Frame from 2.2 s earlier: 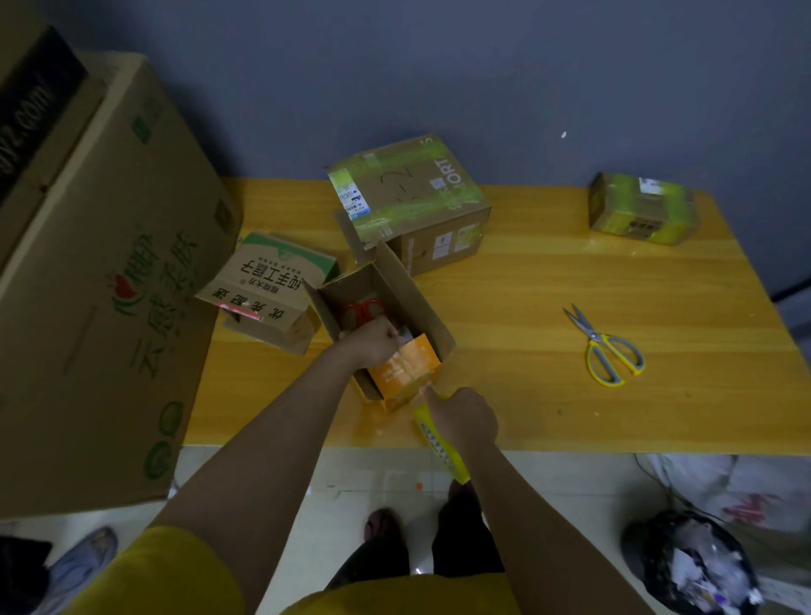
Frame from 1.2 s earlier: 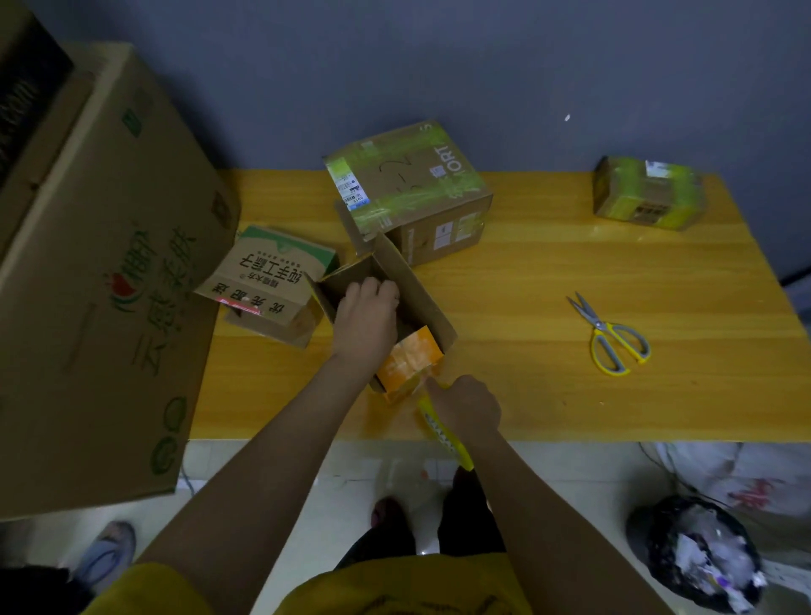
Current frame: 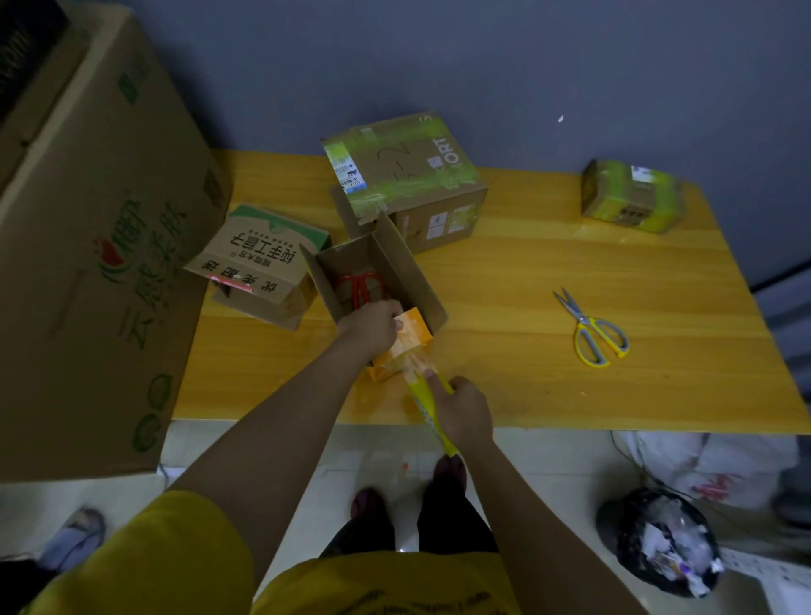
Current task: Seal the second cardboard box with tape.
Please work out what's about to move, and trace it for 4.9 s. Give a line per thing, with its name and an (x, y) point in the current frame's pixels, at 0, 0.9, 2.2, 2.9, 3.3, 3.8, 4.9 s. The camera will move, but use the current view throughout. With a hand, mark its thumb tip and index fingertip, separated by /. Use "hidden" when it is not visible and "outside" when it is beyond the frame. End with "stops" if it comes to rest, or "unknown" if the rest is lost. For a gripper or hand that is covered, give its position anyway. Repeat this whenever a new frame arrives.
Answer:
open orange cardboard box: (375, 294) (384, 304) (397, 303) (382, 304) stops
yellow tape roll: (432, 412) (454, 415) (457, 408) (451, 412) stops
yellow-handled scissors: (590, 328) (590, 328) (524, 361) (487, 341) (472, 332) (457, 335) (479, 327)
left hand: (396, 316)/(401, 323) (458, 329)/(453, 330) (443, 359)/(393, 327) (446, 406)/(393, 332) stops
right hand: (431, 369)/(448, 403) (519, 354)/(511, 360) (526, 382)/(528, 358) (474, 360)/(499, 346) (461, 351)/(494, 331) (452, 355)/(471, 339) (481, 327)/(494, 321)

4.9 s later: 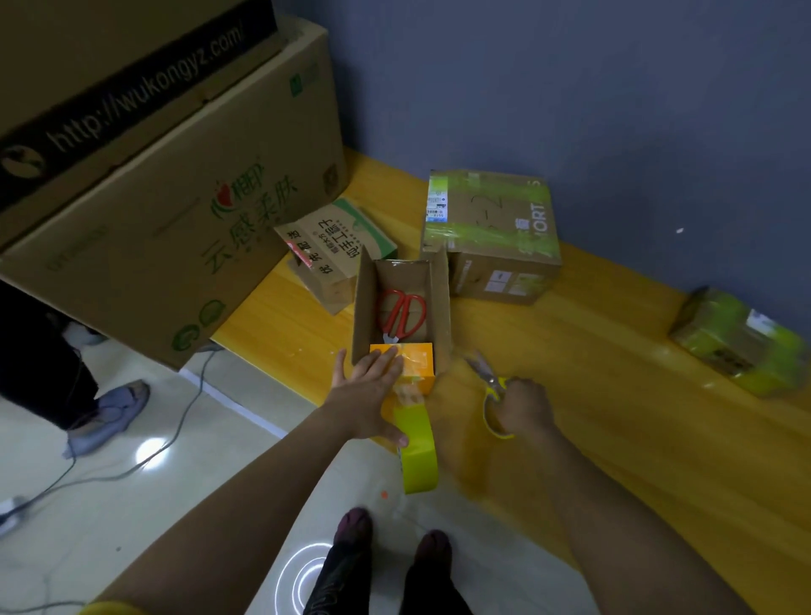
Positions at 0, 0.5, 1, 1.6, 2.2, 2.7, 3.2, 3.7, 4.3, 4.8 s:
open orange cardboard box: (402, 320) (403, 319) (407, 315) (400, 311) (401, 312) (397, 309) (392, 310) (401, 327) (408, 338) (409, 325)
yellow tape roll: (416, 448) (418, 452) (413, 451) (442, 474) (446, 469) (475, 463) (577, 443) (610, 477) (596, 468) (596, 468)
left hand: (410, 440)/(401, 351) (408, 437)/(400, 352) (404, 375)/(413, 332) (412, 375)/(413, 333) (418, 384)/(408, 343) (432, 381)/(431, 319) (460, 334)/(435, 286) (462, 344)/(447, 317) (377, 341)/(407, 323) (363, 297)/(372, 297)
right hand: (490, 393)/(508, 394) (408, 395)/(414, 401) (411, 395)/(413, 401) (441, 425)/(442, 424) (442, 421)/(444, 419) (477, 431)/(480, 421) (557, 422)/(568, 401) (557, 442)/(607, 403) (461, 377)/(452, 351) (442, 366)/(431, 312)

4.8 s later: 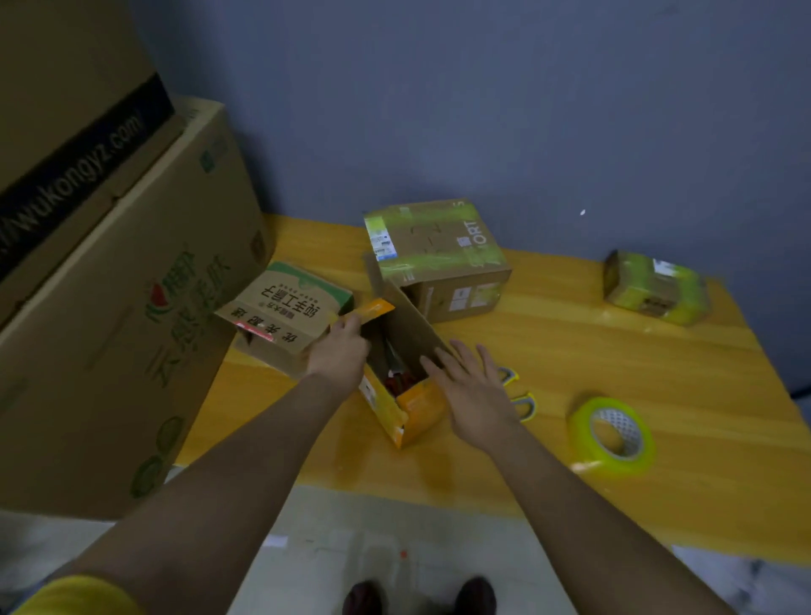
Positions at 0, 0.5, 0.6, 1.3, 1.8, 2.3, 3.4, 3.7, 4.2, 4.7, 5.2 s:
open orange cardboard box: (399, 368) (383, 377) (383, 374) (377, 365) (384, 363) (387, 369) stops
yellow tape roll: (611, 436) (611, 436) (611, 436) (611, 436) (611, 436) (612, 436) (614, 431) (635, 417) (595, 404) (508, 477) (427, 511)
left hand: (350, 357)/(358, 353) (355, 378)/(370, 340) (347, 373)/(364, 338) (389, 397)/(390, 398) (427, 383)/(425, 363) (561, 429)/(558, 403) (574, 415)/(577, 413) (602, 393)/(614, 395) (566, 367)/(562, 372) (457, 370)/(441, 376) (395, 383)/(381, 388)
right hand: (453, 397)/(425, 347) (415, 408)/(414, 408) (403, 410)/(404, 413) (403, 399)/(403, 398) (470, 411)/(449, 380) (615, 459)/(602, 429) (624, 445)/(610, 422) (662, 437)/(641, 408) (622, 417)/(610, 391) (494, 439)/(499, 452) (415, 443)/(436, 442)

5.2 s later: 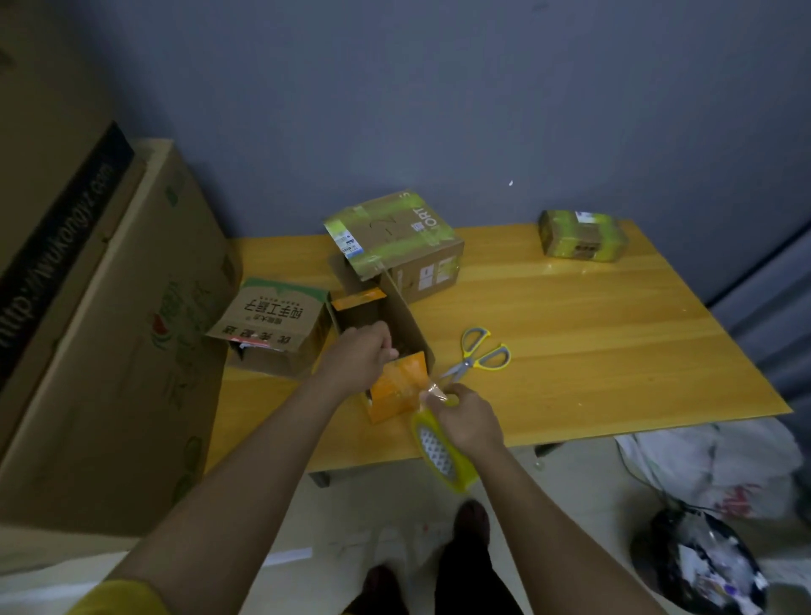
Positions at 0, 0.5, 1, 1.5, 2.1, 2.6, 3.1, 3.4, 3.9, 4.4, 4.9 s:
yellow tape roll: (444, 449) (430, 453) (420, 444) (419, 438) (415, 433) (415, 432) (415, 430) (415, 430) (415, 432) (424, 418) (436, 423)
left hand: (395, 345)/(385, 352) (402, 349)/(393, 353) (403, 340)/(392, 346) (404, 340)/(392, 342) (395, 336)/(388, 338) (393, 342)/(385, 342) (378, 334)/(380, 312) (393, 339)/(398, 343) (399, 363)/(399, 360) (399, 352)/(402, 353) (400, 354)/(398, 343)
right hand: (422, 390)/(438, 390) (419, 405)/(418, 407) (414, 392)/(417, 394) (414, 383)/(412, 389) (409, 378)/(408, 387) (407, 378)/(406, 390) (407, 379)/(408, 389) (407, 379)/(407, 389) (407, 382)/(407, 390) (414, 394)/(433, 376) (420, 393)/(429, 382)

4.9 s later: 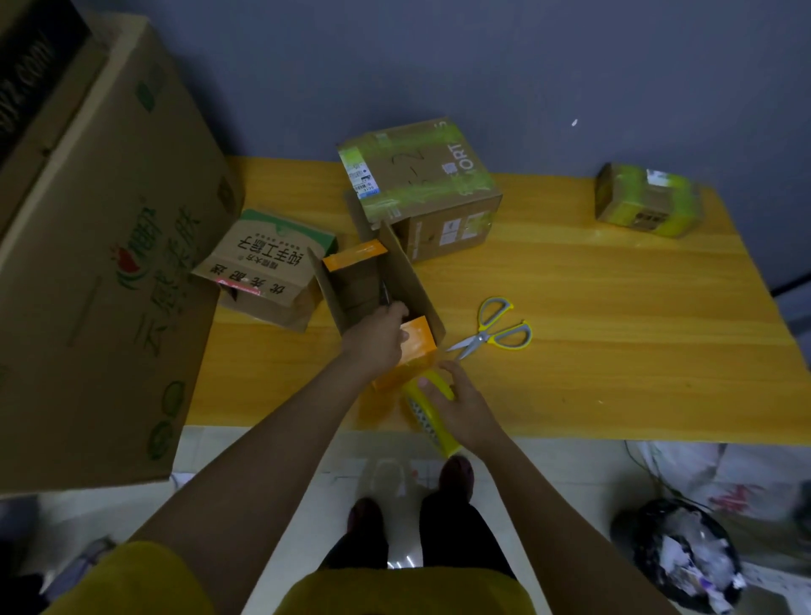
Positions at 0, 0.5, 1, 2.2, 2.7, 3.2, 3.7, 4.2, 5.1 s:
yellow-handled scissors: (490, 331) (488, 331) (486, 349) (488, 358) (476, 352) (482, 353) (513, 342) (495, 341) (495, 341)
left hand: (404, 328)/(405, 313) (439, 378)/(404, 331) (445, 398)/(405, 330) (433, 407)/(405, 328) (439, 401)/(407, 326) (444, 393)/(411, 322) (448, 392)/(413, 320) (451, 390)/(410, 321) (427, 364)/(409, 327)
right hand: (420, 377)/(434, 361) (500, 341)/(494, 316) (497, 349)/(496, 334) (469, 376)/(502, 370) (467, 371)/(479, 356) (478, 373)/(487, 354) (511, 339)/(524, 329) (422, 361)/(426, 369) (418, 363)/(420, 373)

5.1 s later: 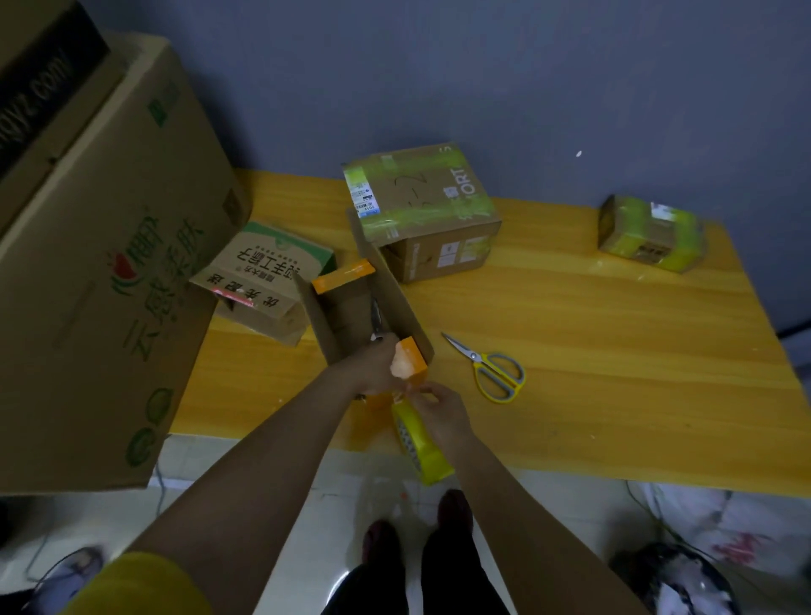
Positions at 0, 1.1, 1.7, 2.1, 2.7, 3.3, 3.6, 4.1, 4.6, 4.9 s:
yellow tape roll: (422, 440) (561, 393) (640, 353) (631, 362) (623, 358) (574, 361) stops
left hand: (413, 387)/(399, 348) (548, 360)/(547, 352) (615, 349)/(626, 348) (581, 358)/(581, 359) (591, 365)/(575, 358) (466, 337)/(470, 331) (382, 306)/(390, 309) (371, 342)/(375, 359) (372, 342)/(382, 347) (373, 340)/(384, 345)
right hand: (404, 385)/(406, 395) (563, 366)/(556, 358) (633, 352)/(628, 328) (598, 369)/(606, 330) (622, 383)/(638, 320) (499, 353)/(509, 317) (431, 363)/(425, 361) (381, 400)/(380, 339) (415, 395)/(401, 386) (412, 374)/(400, 364)

